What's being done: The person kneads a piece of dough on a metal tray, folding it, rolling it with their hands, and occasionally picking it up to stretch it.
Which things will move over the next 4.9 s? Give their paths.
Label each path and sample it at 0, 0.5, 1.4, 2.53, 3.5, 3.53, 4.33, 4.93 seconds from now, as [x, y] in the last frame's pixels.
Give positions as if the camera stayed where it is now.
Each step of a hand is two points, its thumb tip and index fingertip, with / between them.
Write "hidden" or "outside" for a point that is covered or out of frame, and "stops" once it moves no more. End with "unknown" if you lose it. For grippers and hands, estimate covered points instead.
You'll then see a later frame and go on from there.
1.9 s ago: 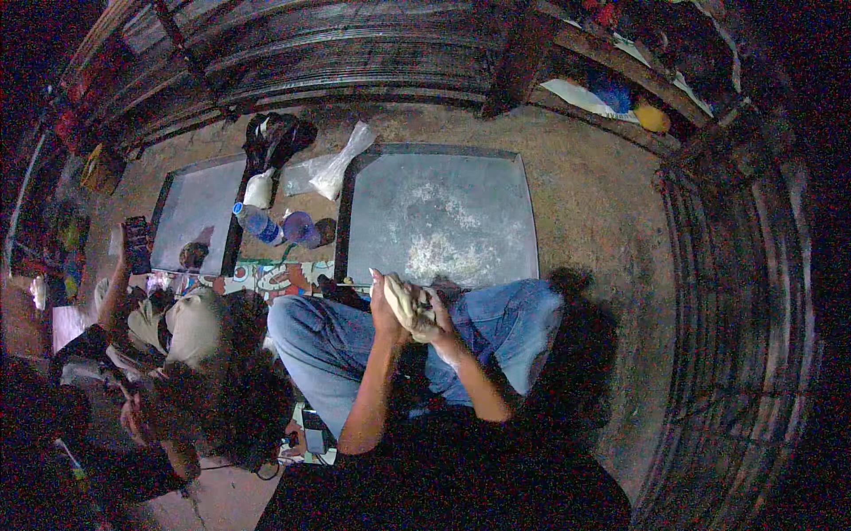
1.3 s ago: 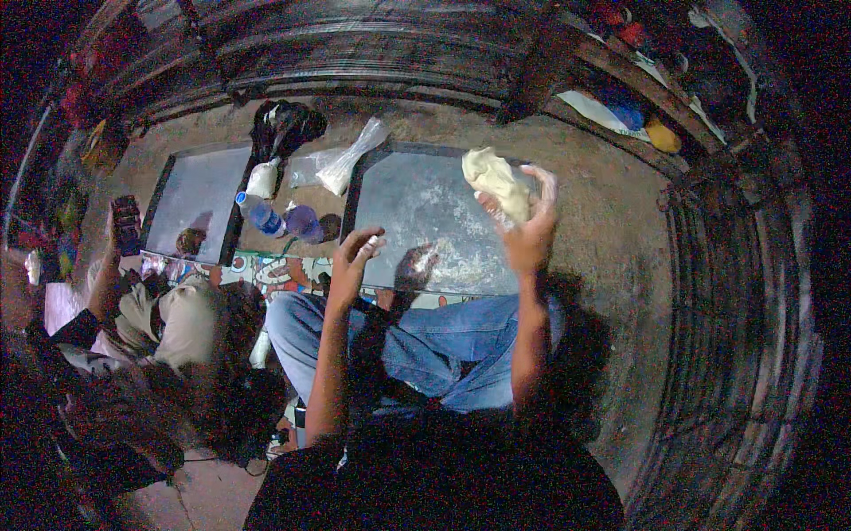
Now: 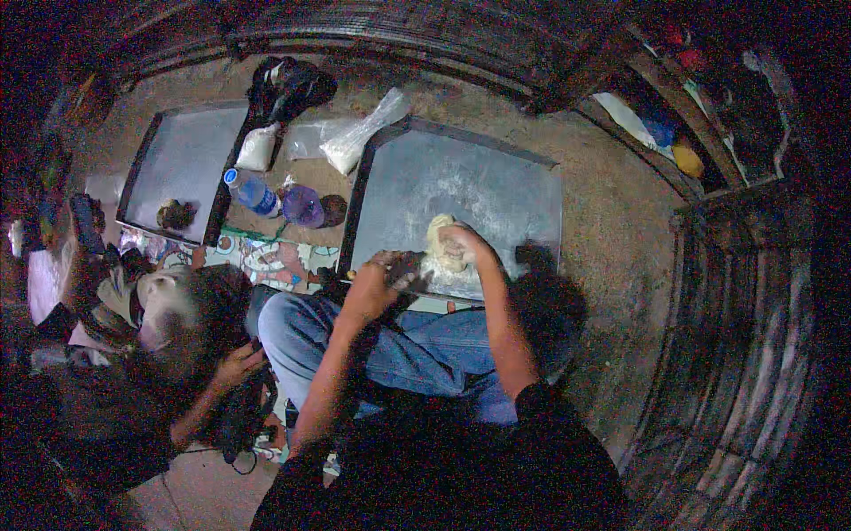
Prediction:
pale dough lump: [445, 244] [449, 249] [447, 244] [439, 236] [444, 232] [466, 234] [453, 240] [442, 236]
left hand: [409, 278]/[405, 262] [445, 262]/[444, 219] [432, 244]/[424, 238] [451, 228]/[436, 229] [412, 223]/[402, 219] [412, 225]/[401, 220] [425, 225]/[408, 219] [398, 227]/[392, 218]
right hand: [442, 234]/[444, 236] [523, 258]/[520, 267] [437, 253]/[435, 249] [494, 234]/[492, 249] [427, 235]/[436, 235] [425, 238]/[434, 238] [438, 230]/[448, 230] [434, 230]/[443, 226]

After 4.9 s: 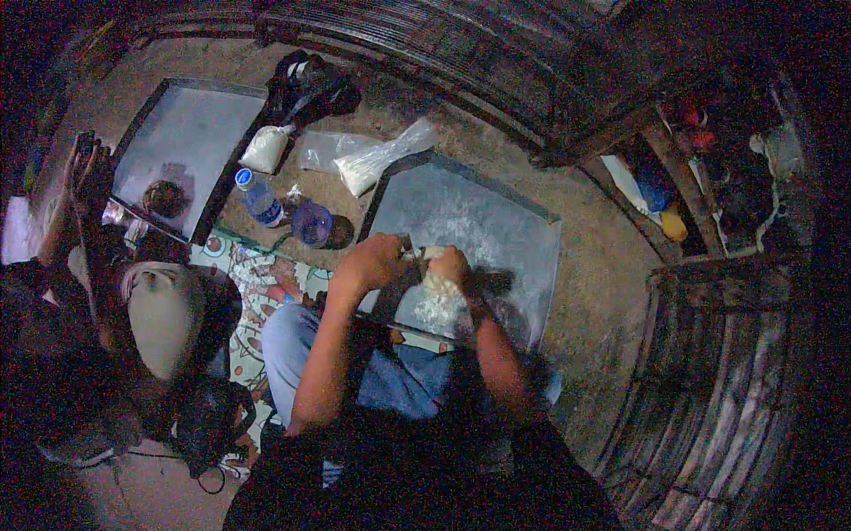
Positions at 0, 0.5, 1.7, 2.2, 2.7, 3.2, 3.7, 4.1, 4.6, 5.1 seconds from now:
left hand: [409, 266]/[402, 253] [411, 269]/[402, 256] [417, 273]/[410, 258] [420, 278]/[418, 261] [411, 277]/[412, 257] [416, 278]/[413, 263] [412, 280]/[408, 260] [403, 280]/[401, 261] [409, 279]/[410, 259] [415, 276]/[414, 256]
right hand: [431, 263]/[439, 260] [404, 273]/[417, 269] [444, 264]/[450, 263] [447, 287]/[452, 285] [427, 287]/[435, 286] [400, 281]/[414, 263] [405, 275]/[415, 268] [410, 262]/[420, 262] [417, 266]/[424, 260] [431, 275]/[440, 243]

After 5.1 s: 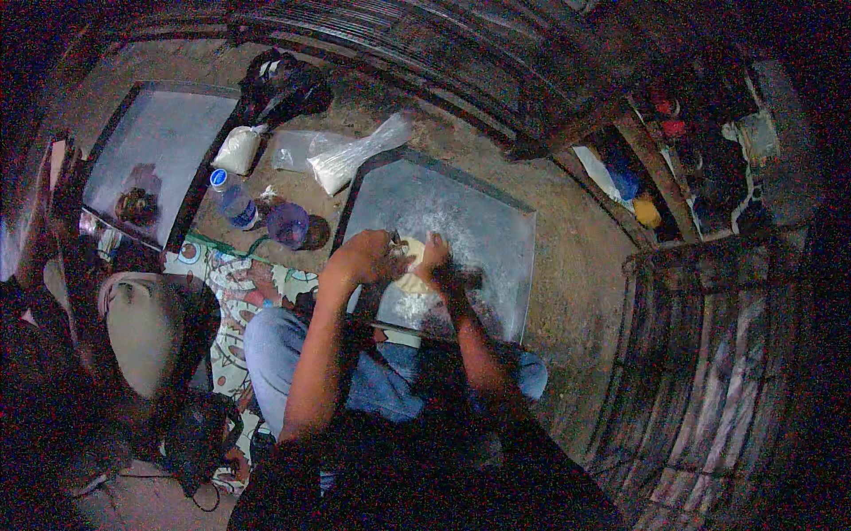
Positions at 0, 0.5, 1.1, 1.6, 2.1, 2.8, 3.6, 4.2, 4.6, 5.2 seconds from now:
pale dough lump: [412, 265] [436, 278] [443, 269] [441, 266] [440, 267] [433, 272] [429, 270] [423, 266] [427, 265] [432, 263]
right hand: [412, 266]/[418, 235] [432, 281]/[433, 266] [447, 317]/[446, 304] [416, 281]/[415, 274] [421, 275]/[420, 270] [425, 264]/[426, 263] [427, 258]/[430, 258] [433, 274]/[436, 279] [430, 274]/[430, 272] [419, 279]/[423, 272]

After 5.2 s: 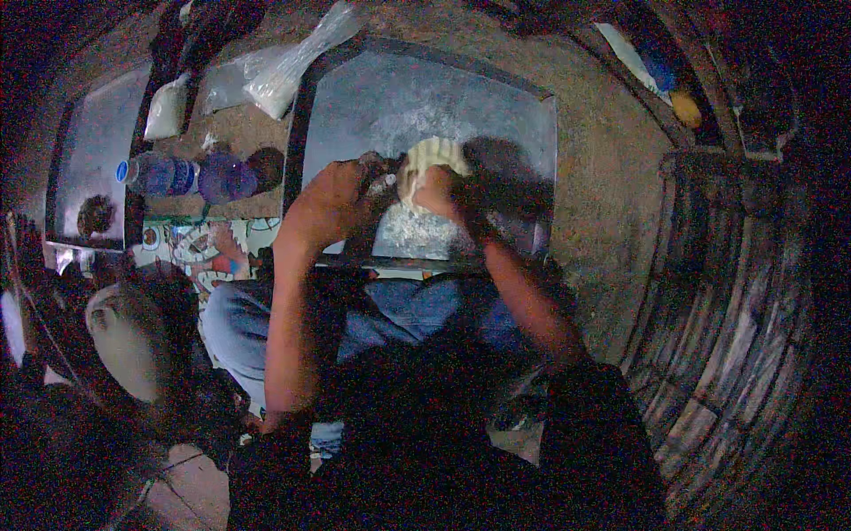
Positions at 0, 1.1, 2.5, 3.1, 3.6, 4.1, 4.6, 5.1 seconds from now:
pale dough lump: [433, 170] [439, 168] [428, 185] [437, 175] [446, 164] [457, 169] [456, 168] [445, 169]
right hand: [420, 192]/[425, 182] [421, 187]/[427, 188] [419, 183]/[431, 194] [403, 142]/[423, 166] [449, 119]/[443, 141] [452, 138]/[463, 167] [418, 186]/[437, 214] [410, 148]/[438, 175]

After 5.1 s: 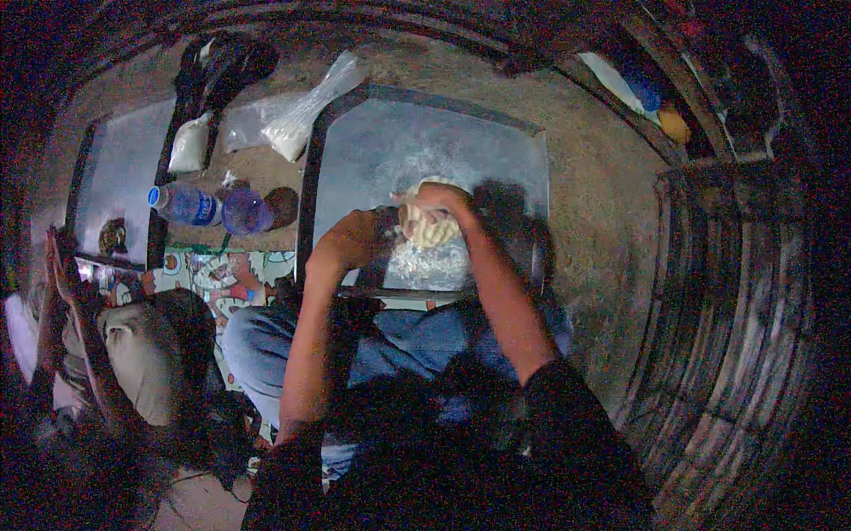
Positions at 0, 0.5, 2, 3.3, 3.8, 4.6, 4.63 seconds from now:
purple plastic cup: [246, 211] [246, 211] [246, 211] [242, 189] [367, 188] [403, 195] [402, 195]
left hand: [389, 237]/[386, 222] [391, 237]/[393, 219] [392, 237]/[388, 221] [286, 195]/[245, 163] [387, 225]/[359, 175] [398, 217]/[401, 175] [399, 218]/[403, 175]
right hand: [401, 197]/[427, 220] [413, 202]/[423, 198] [489, 238]/[492, 240] [462, 230]/[462, 223] [448, 221]/[449, 213] [465, 222]/[463, 221] [464, 222]/[462, 221]

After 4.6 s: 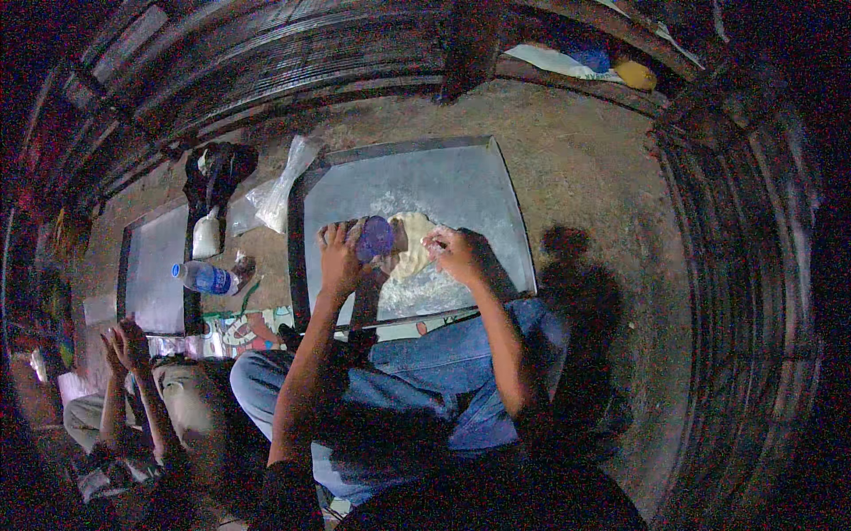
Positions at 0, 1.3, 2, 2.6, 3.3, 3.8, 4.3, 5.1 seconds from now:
purple plastic cup: [374, 239] [384, 244] [380, 242] [385, 240] [375, 238] [270, 244] [253, 258] [242, 268]
left hand: [372, 258]/[362, 220] [386, 263]/[377, 224] [380, 262]/[368, 224] [381, 265]/[373, 226] [380, 261]/[360, 221] [283, 264]/[251, 231] [267, 264]/[235, 254] [284, 258]/[267, 241]
right hand: [425, 244]/[427, 245] [423, 238]/[427, 245] [436, 226]/[429, 238] [435, 232]/[432, 244] [435, 229]/[429, 240] [430, 229]/[429, 234] [444, 237]/[449, 238] [446, 253]/[451, 233]

